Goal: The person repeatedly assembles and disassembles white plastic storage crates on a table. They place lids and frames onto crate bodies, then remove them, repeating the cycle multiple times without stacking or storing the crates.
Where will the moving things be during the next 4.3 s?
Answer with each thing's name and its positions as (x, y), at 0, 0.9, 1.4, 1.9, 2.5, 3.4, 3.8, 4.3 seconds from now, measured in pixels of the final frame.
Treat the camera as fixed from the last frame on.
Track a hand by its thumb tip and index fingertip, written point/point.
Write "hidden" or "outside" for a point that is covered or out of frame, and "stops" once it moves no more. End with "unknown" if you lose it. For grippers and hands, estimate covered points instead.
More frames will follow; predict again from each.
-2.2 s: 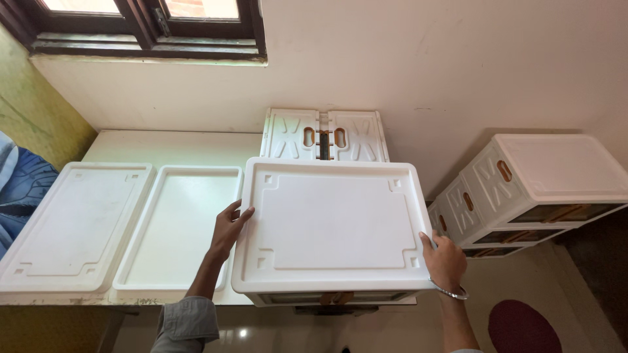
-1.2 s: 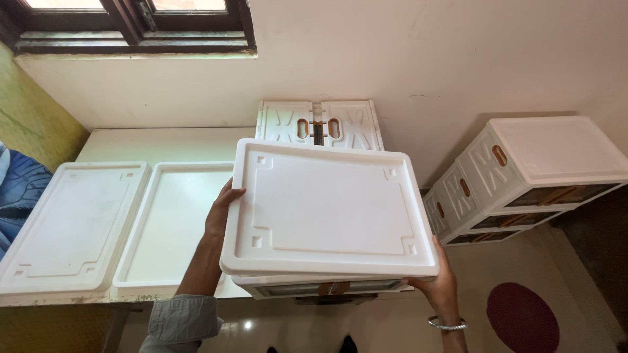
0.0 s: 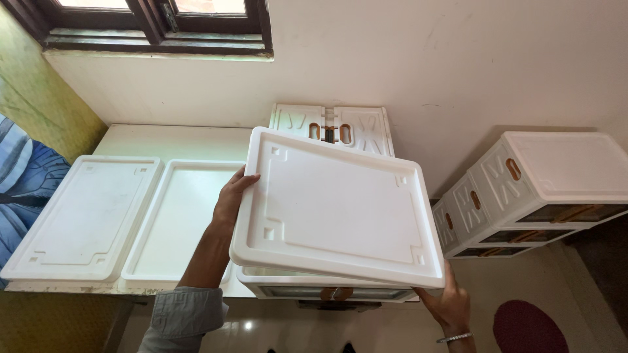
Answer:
white plastic crate lid: (339, 204) (336, 200) (337, 206) (338, 212) (340, 219) (350, 218) (349, 217) (343, 220)
left hand: (257, 177)/(260, 164) (258, 166)/(261, 160) (250, 180)/(260, 179) (250, 195)/(256, 203) (259, 227)/(242, 212) (265, 228)/(245, 209) (258, 231)/(251, 220) (253, 245)/(242, 232)
right hand: (412, 282)/(441, 256) (412, 273)/(444, 253) (423, 269)/(452, 247) (439, 261)/(452, 244) (425, 239)/(442, 244) (437, 243)/(449, 250) stops

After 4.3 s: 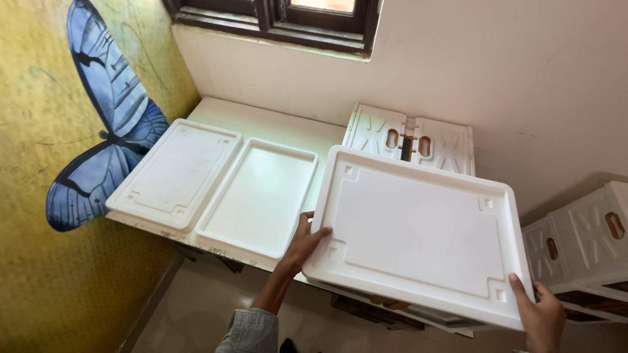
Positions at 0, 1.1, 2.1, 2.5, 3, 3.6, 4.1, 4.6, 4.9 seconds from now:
white plastic crate lid: (418, 230) (259, 177) (223, 158) (224, 161) (204, 162) (196, 168) (194, 173) stops
left hand: (329, 229)/(318, 216) (152, 233)/(161, 233) (142, 193)/(147, 202) (129, 180)/(127, 193) (120, 179)/(123, 187) (115, 183)/(113, 189) (116, 183)/(114, 188) (124, 191)/(121, 194) (123, 191)/(120, 193)
right hand: (511, 279)/(524, 292) (302, 208)/(312, 200) (222, 189)/(247, 176) (224, 180)/(241, 167) (206, 172)/(218, 165) (199, 174)/(210, 173) (202, 180)/(214, 180) (204, 184)/(218, 183) (204, 184)/(220, 181)

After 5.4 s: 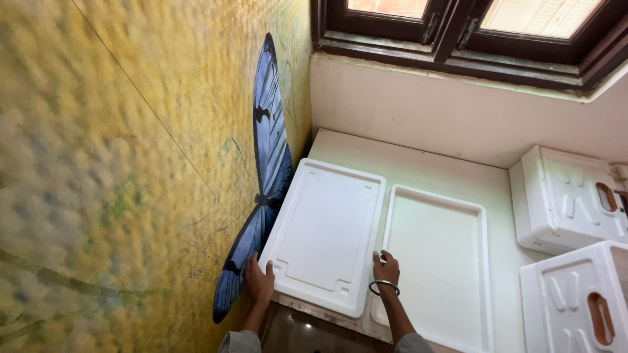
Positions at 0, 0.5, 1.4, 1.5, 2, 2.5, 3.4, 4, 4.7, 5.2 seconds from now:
left hand: (271, 258)/(254, 249) (320, 239)/(314, 223) (461, 287)/(448, 261) (463, 289)/(450, 262) (502, 307)/(486, 276) (542, 347)/(523, 308) outside outside outside outside/(617, 330)
right hand: (375, 250)/(383, 249) (465, 269)/(467, 265) (581, 304)/(554, 291) (583, 305)/(557, 292) (589, 316)/(564, 301) outside outside outside outside outside

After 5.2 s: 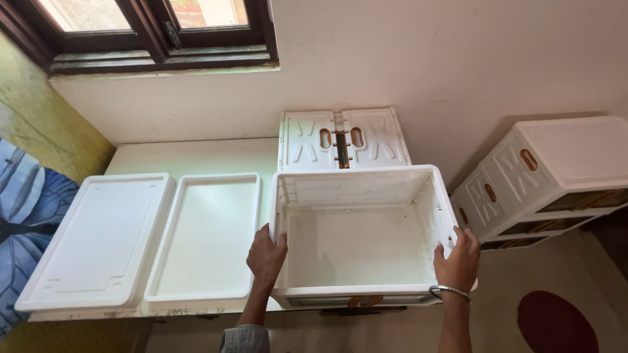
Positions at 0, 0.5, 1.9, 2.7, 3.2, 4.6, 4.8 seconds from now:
left hand: (284, 234)/(266, 225) (280, 237)/(269, 233) (275, 238)/(268, 235) (278, 234)/(269, 228) (278, 232)/(268, 228) (279, 259)/(264, 243) (280, 259)/(265, 238)
right hand: (439, 245)/(456, 228) (452, 243)/(463, 233) (453, 242)/(459, 239) (454, 242)/(458, 243) (460, 238)/(465, 235) stops

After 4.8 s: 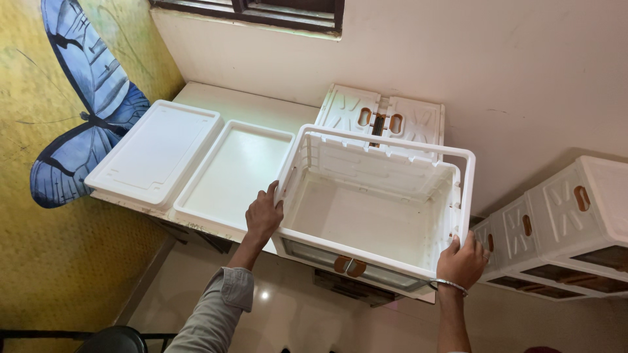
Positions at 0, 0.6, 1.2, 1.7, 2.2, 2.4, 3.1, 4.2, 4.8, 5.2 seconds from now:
white rectangular crate rim frame: (375, 196) (372, 198) (375, 198) (375, 199) (373, 199) (374, 198) (370, 195) (326, 202) (271, 203) (235, 191)
left hand: (282, 203)/(275, 181) (279, 205)/(277, 183) (280, 202)/(279, 183) (280, 203)/(280, 184) (278, 204)/(278, 185) (279, 205)/(278, 186) (280, 198)/(274, 185) (224, 228)/(208, 215) (182, 252)/(167, 240) (152, 250)/(139, 240)
right hand: (455, 238)/(465, 236) (454, 238)/(465, 234) (454, 241)/(470, 230) (451, 238)/(473, 225) (454, 239)/(460, 230) (457, 239)/(462, 227) (451, 244)/(459, 225) (423, 241)/(431, 221) (382, 224)/(381, 208) (366, 211)/(348, 203)

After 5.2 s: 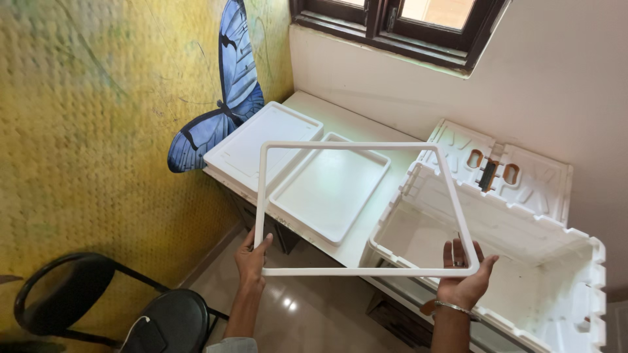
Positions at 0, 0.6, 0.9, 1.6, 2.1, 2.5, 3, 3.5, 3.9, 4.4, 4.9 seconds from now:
white rectangular crate rim frame: (360, 204) (333, 176) (331, 153) (358, 120) (354, 137) (337, 151) (338, 168) (334, 174) stops
left hand: (272, 238)/(261, 226) (257, 215)/(251, 209) (264, 196)/(259, 192) (299, 162)/(295, 162) (300, 156)/(293, 154) (282, 160)/(278, 155) (286, 173)/(285, 166) (285, 178)/(288, 167) (288, 178)/(288, 170) (289, 181)/(286, 174) (288, 184)/(286, 174)
right hand: (499, 260)/(474, 245) (439, 230)/(432, 213) (387, 192)/(381, 182) (361, 165)/(346, 166) (370, 168)/(356, 173) (359, 177)/(356, 185) (362, 196)/(370, 203) (359, 198)/(369, 206) (358, 195)/(368, 203) stops

